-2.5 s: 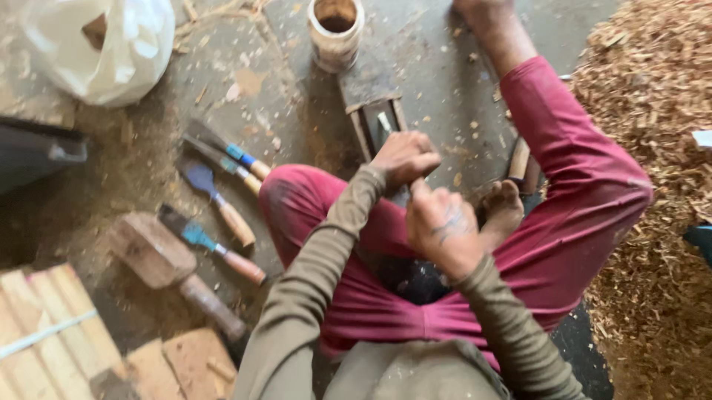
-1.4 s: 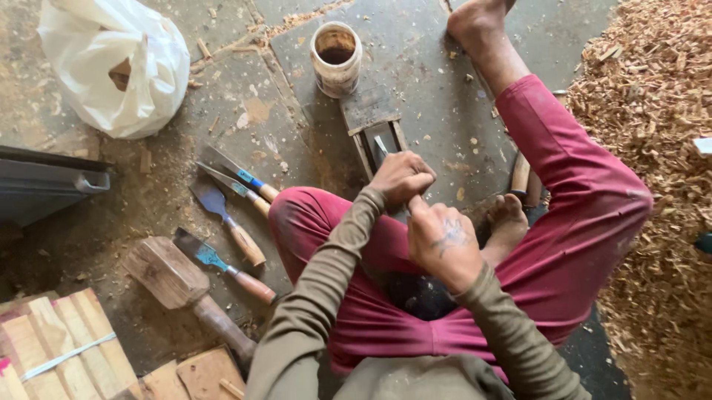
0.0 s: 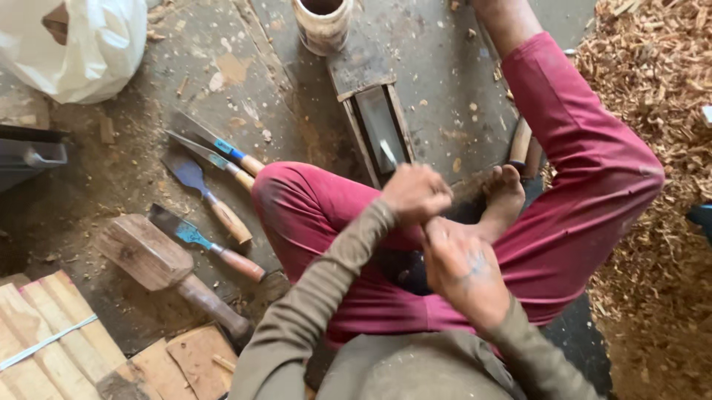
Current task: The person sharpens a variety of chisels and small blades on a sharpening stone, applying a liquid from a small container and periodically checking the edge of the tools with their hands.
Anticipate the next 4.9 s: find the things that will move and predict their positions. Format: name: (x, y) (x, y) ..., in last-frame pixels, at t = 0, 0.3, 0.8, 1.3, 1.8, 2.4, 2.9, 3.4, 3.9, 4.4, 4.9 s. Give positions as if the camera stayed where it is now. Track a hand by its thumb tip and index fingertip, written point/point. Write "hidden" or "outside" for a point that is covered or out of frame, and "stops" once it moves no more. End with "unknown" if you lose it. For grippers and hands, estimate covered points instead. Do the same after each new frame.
narrow green chisel with blue band and wooden handle: (424, 216) (420, 203) (424, 198) (430, 191) (431, 174) (417, 205) (419, 190) (421, 181) (423, 178) (420, 173) (421, 172)
left hand: (444, 200)/(442, 199) (446, 193)/(441, 190) (448, 185)/(442, 187) (458, 179)/(454, 177) (455, 164)/(444, 164) (440, 193)/(437, 189) (438, 182)/(437, 182) (442, 170)/(437, 172) (444, 168)/(442, 165) (441, 159)/(439, 159) (445, 164)/(440, 166)
right hand: (426, 240)/(429, 234) (423, 234)/(426, 210) (432, 231)/(437, 205) (436, 225)/(440, 206) (431, 204)/(437, 190) (419, 235)/(421, 224) (419, 221)/(422, 207) (419, 209)/(425, 203) (421, 201)/(424, 197) (417, 198)/(419, 182) (420, 197)/(425, 191)

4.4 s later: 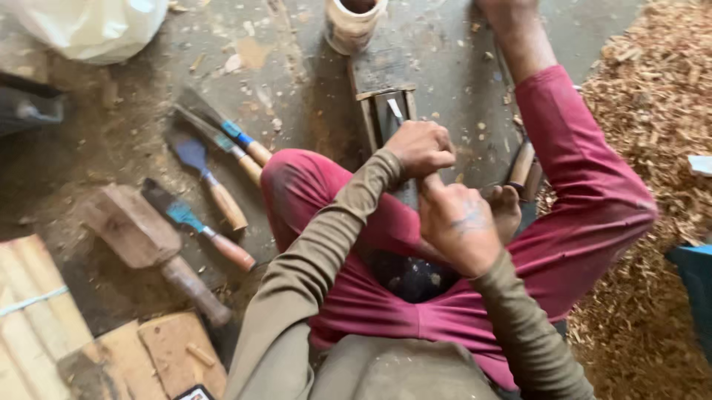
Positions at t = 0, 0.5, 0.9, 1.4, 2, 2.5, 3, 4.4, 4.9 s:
narrow green chisel with blue band and wooden handle: (426, 172) (427, 172) (430, 209) (425, 201) (433, 240) (444, 269) (445, 264) (438, 223) (432, 226)
left hand: (445, 161)/(441, 161) (449, 166)/(442, 168) (450, 201)/(450, 198) (440, 192)/(441, 190) (424, 204)/(431, 195) (459, 244)/(444, 245) (422, 219)/(438, 225) (480, 213)/(455, 214) (473, 231)/(442, 239)
right hand: (426, 196)/(430, 180) (427, 196)/(432, 190) (428, 240)/(431, 221) (427, 232)/(431, 204) (471, 271)/(437, 255) (461, 282)/(425, 289) (474, 314)/(441, 268) (457, 271)/(456, 236) (439, 257)/(447, 236)

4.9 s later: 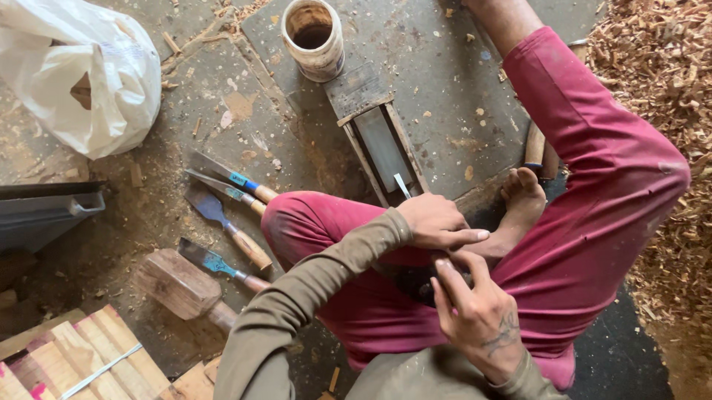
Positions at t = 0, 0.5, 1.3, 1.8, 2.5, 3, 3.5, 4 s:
narrow green chisel with blue band and wooden handle: (433, 242) (426, 225) (424, 231) (425, 227) (418, 230) (420, 234) (421, 228) (410, 218)
left hand: (482, 240)/(456, 247) (473, 195)/(445, 206) (466, 199)/(439, 205) (465, 200)/(448, 207) (471, 208)/(489, 158) (469, 217)/(498, 176) (479, 213)/(510, 168) (464, 189)/(495, 146)
right hand: (436, 281)/(440, 258) (426, 257)/(425, 237) (425, 267)/(422, 243) (425, 262)/(421, 238) (426, 261)/(421, 243) (422, 270)/(422, 248) (426, 267)/(422, 246) (415, 256)/(408, 235)

